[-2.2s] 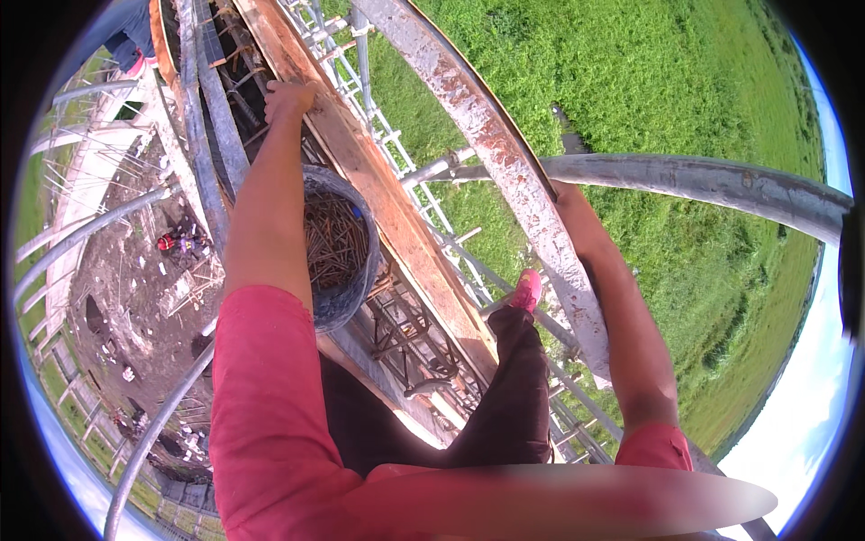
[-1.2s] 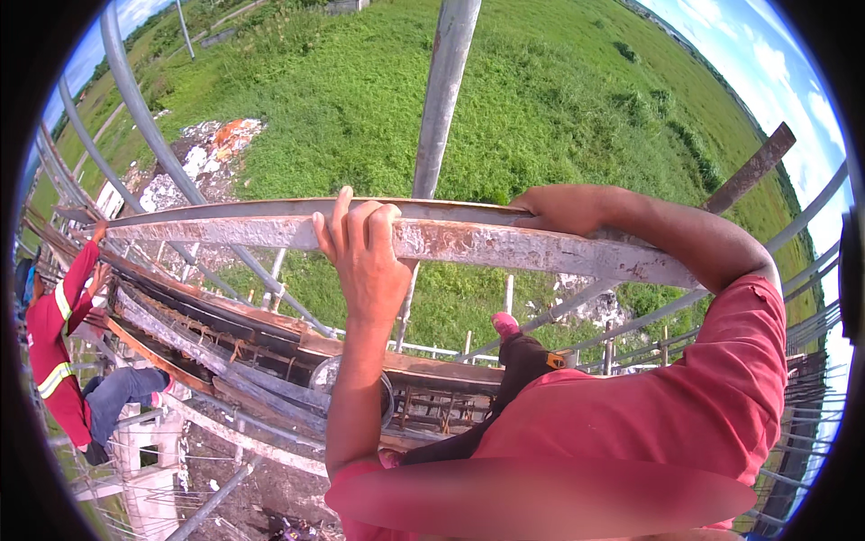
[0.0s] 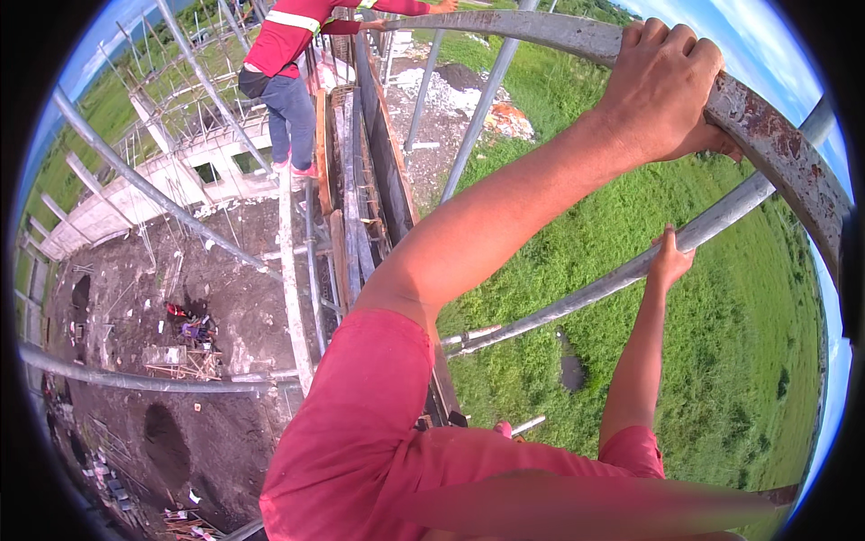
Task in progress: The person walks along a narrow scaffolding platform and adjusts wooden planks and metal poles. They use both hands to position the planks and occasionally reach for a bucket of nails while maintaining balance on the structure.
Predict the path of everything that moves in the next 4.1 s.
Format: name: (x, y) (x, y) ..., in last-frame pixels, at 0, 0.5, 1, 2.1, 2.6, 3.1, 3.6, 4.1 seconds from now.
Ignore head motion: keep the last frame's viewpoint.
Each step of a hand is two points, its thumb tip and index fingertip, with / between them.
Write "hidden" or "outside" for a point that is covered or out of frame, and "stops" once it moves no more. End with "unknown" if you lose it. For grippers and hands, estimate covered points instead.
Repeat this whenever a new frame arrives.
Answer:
long rusty white plank: (581, 35) hidden hidden (101, 291) (116, 299) (217, 324) (279, 323) (280, 337)
right hand: (668, 225)/(678, 230) (665, 219)/(676, 227) (658, 215)/(666, 226) (662, 218)/(674, 226) (685, 208)/(701, 214) (678, 214)/(695, 216) (697, 216)/(710, 225) (702, 217)/(708, 231)

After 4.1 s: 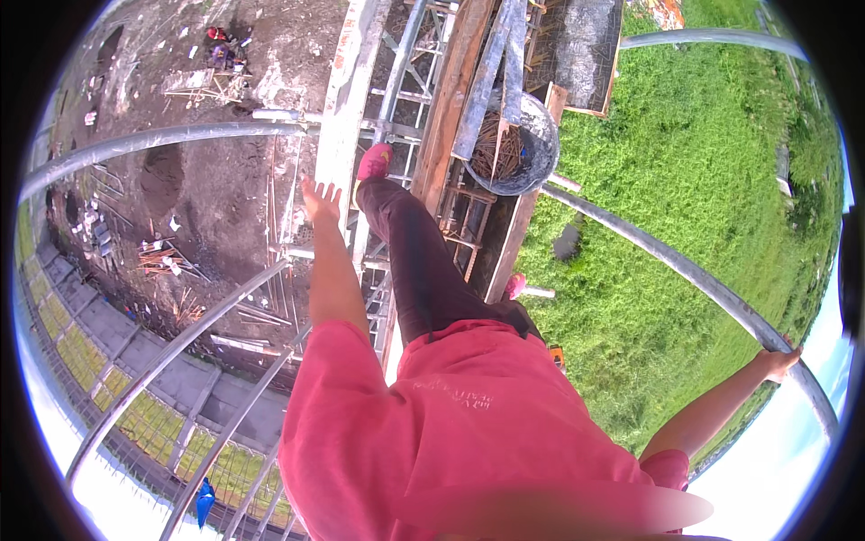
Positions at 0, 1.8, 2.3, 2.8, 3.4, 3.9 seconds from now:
long rusty white plank: (349, 81) (454, 54) stops
right hand: (800, 346)/(790, 351) (795, 321)/(789, 328) (793, 320)/(786, 326) (794, 324)/(793, 331) stops

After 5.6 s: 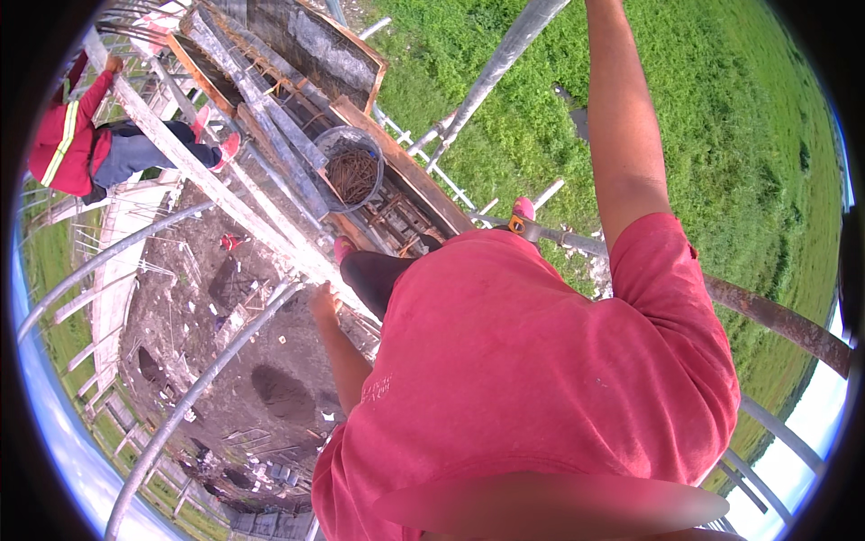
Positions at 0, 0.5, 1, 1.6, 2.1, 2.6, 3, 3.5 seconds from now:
left hand: (328, 281)/(327, 281) (331, 286)/(331, 285) (348, 297)/(353, 299) (347, 292)/(350, 293) (358, 295)/(365, 301) (362, 289)/(366, 293) (373, 301)/(368, 296) (364, 295)/(368, 294)

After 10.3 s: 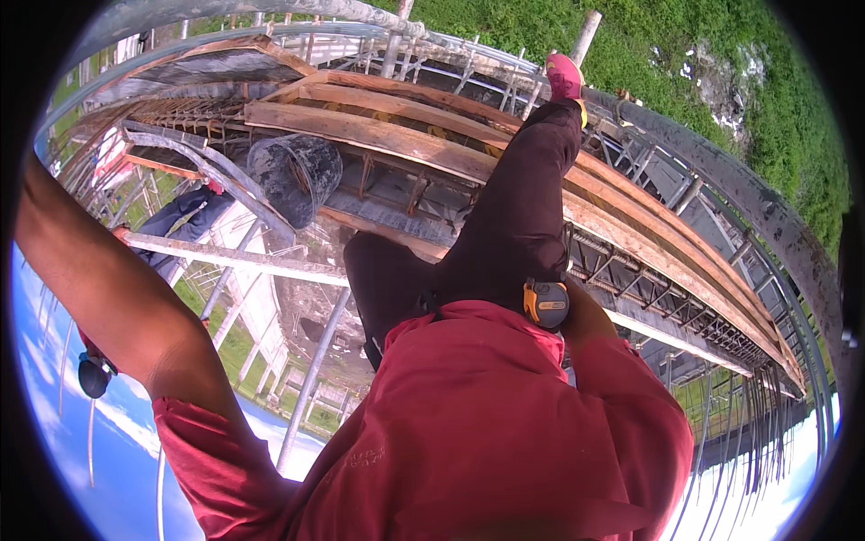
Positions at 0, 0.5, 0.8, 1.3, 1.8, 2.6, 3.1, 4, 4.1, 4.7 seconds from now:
wooden-handled hammer: hidden hidden hidden hidden (304, 233) (246, 293) (297, 319) (302, 191) (302, 192) (316, 189)
right hand: (536, 257)/(542, 245) (585, 259)/(591, 248) (604, 194)/(612, 178) (575, 139)/(587, 121) (473, 156)/(486, 132) unknown

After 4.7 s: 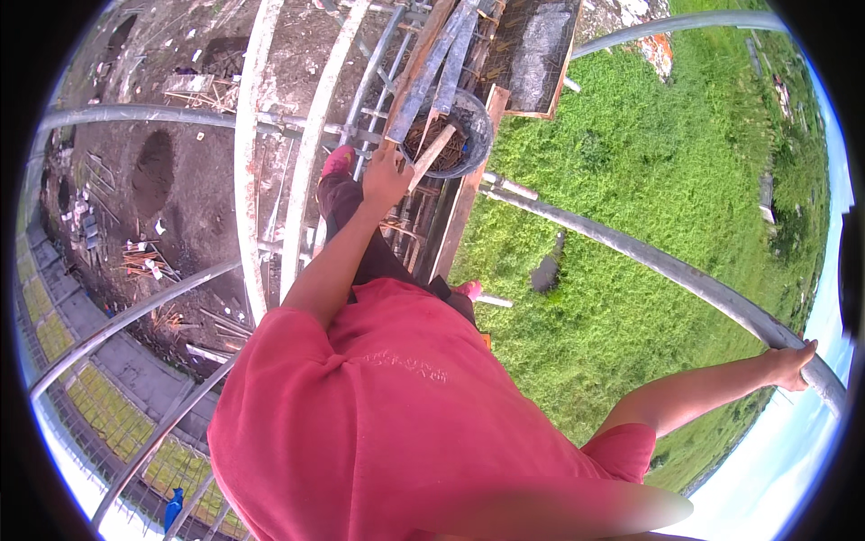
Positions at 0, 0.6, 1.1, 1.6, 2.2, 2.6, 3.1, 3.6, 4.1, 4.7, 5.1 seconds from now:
long flat grey strips: (446, 47) (446, 47) (446, 47) (446, 47) (446, 47) (446, 47) (462, 26) (455, 23) (430, 29) (440, 24) (434, 30)
left hand: (410, 170)/(397, 156) (414, 123)/(392, 112) (421, 123)/(394, 107) (414, 125)/(396, 102) (419, 132)/(396, 111) (421, 131)/(394, 114) (447, 91)/(414, 64) (436, 74)/(420, 40) (427, 68)/(406, 37) (457, 78)/(445, 50) (440, 122)/(442, 116)
right hand: (811, 339)/(806, 368) (787, 327)/(787, 365) (785, 331)/(777, 372) (784, 345)/(777, 383) (770, 369)/(765, 408) (771, 375)/(760, 414) (757, 397)/(741, 431) (750, 418)/(738, 427) (757, 415)/(740, 467) (750, 364)/(767, 409) (581, 160)/(589, 160)

